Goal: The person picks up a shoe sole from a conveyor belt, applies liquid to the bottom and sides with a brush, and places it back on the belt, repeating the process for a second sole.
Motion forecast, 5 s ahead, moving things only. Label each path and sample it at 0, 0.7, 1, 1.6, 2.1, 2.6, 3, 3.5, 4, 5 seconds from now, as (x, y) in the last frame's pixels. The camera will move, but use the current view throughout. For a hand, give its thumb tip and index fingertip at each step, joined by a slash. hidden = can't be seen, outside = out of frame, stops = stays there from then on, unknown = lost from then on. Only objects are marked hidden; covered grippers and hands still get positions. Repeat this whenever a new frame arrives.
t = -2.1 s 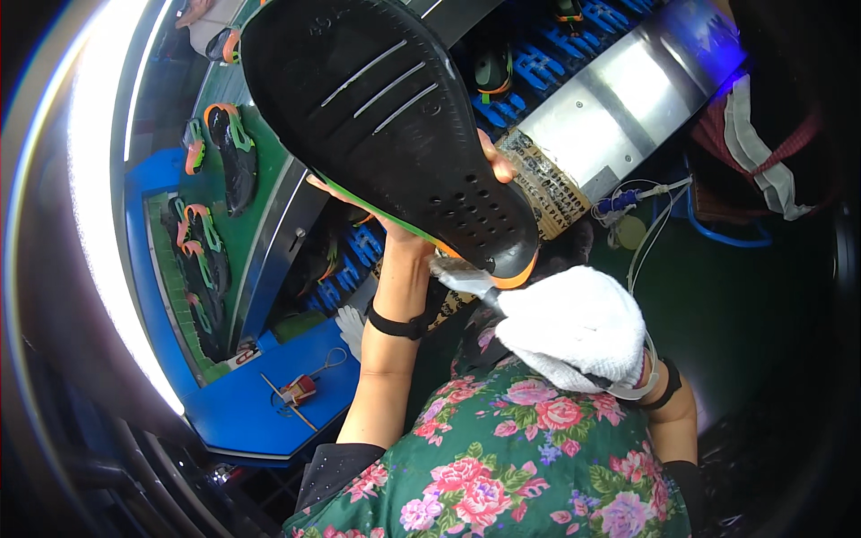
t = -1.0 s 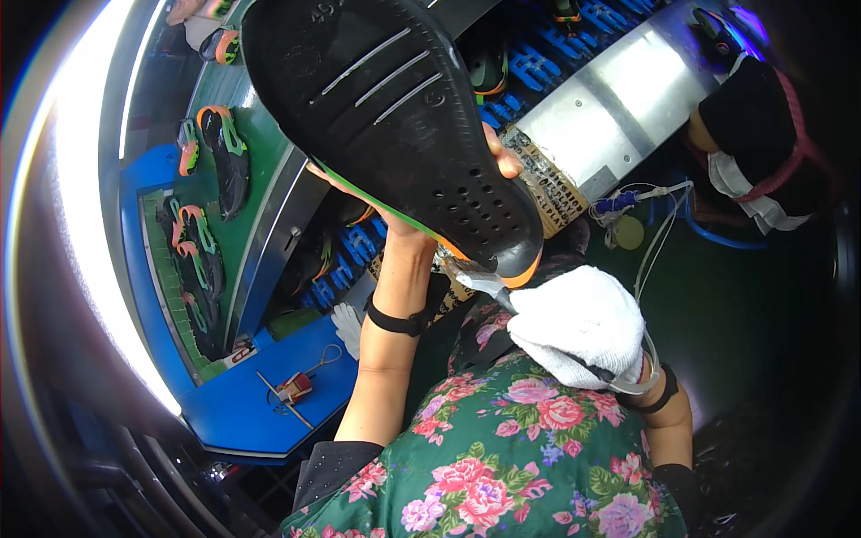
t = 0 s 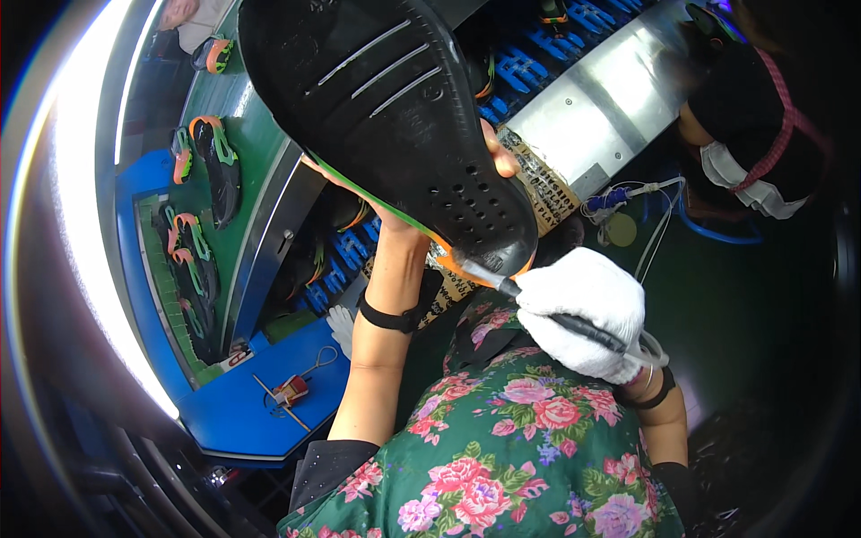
black shoe sole with orange and green trim: (397, 124) (432, 126) (442, 134) (444, 129) (441, 124) (474, 139) (486, 156) (492, 195) (474, 197) (482, 214)
black-handled glue brush: (541, 305) (550, 276) (549, 286) (538, 298) (556, 269) (537, 298) (517, 305) (489, 289) (462, 295) (552, 241)
left hand: (358, 147)/(476, 132) (341, 130)/(485, 110) (325, 139)/(488, 111) (322, 122)/(486, 84) (331, 114)/(498, 80) (358, 112)/(513, 99) (382, 111)/(502, 120) (443, 122)/(506, 171) (439, 124)/(499, 167) (489, 222)/(512, 208)
right hand: (532, 309)/(533, 300) (540, 290)/(538, 282) (539, 299)/(533, 284) (529, 312)/(531, 296) (539, 281)/(541, 264) (519, 297)/(508, 283) (508, 312)/(493, 302) (488, 315)/(472, 302) (462, 314)/(447, 302) (529, 253)/(526, 226)

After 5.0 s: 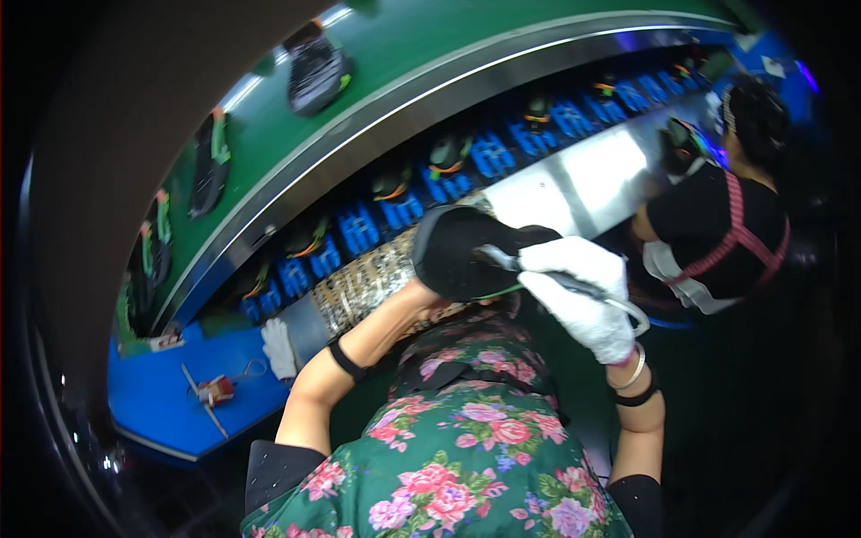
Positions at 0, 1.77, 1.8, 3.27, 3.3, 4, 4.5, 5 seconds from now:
black shoe sole with orange and green trim: (478, 256) (527, 210) (531, 208) (490, 158) (488, 157) (472, 156) (478, 158) (497, 168)
black-handled glue brush: (549, 276) (589, 244) (579, 258) (580, 283) (576, 280) (565, 292) (557, 320) (555, 284)
left hand: (484, 262)/(500, 255) (479, 213)/(558, 221) (481, 205)/(565, 218) (447, 164)/(546, 140) (447, 163)/(547, 138) (426, 165)/(519, 137) (420, 171)/(512, 132) (423, 167)/(528, 152)
right hand: (531, 283)/(534, 263) (577, 271)/(579, 245) (571, 276)/(569, 249) (556, 308)/(564, 288) (560, 301)/(569, 281) (555, 305)/(563, 291) (541, 324)/(545, 309) (540, 292)/(549, 278)

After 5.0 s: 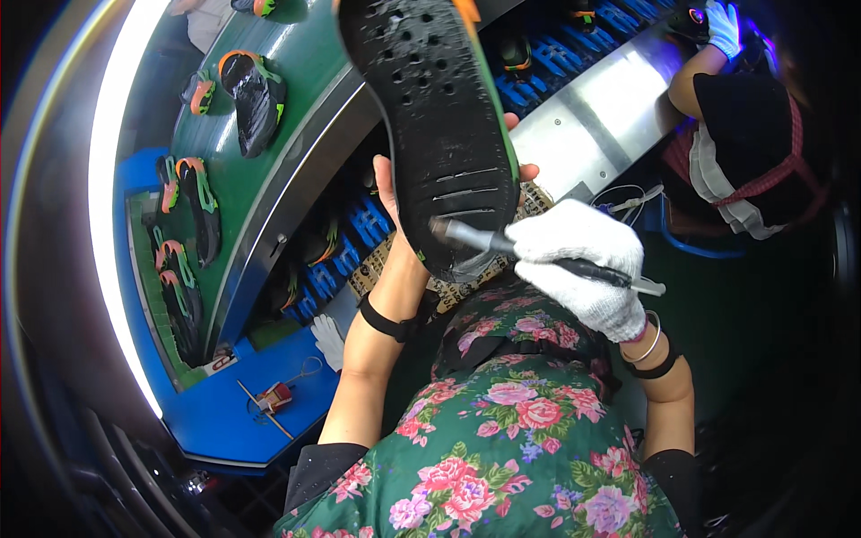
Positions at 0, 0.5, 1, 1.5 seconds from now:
black shoe sole with orange and green trim: (441, 128) (457, 138) (499, 160) (495, 198)
black-handled glue brush: (541, 256) (502, 273) (487, 302) (482, 318)
left hand: (352, 155)/(477, 97) (358, 142)/(473, 121) (409, 147)/(456, 153) (430, 169)/(473, 179)
right hand: (524, 269)/(529, 251) (496, 296)/(485, 283) (490, 324)/(458, 317) (487, 336)/(458, 328)

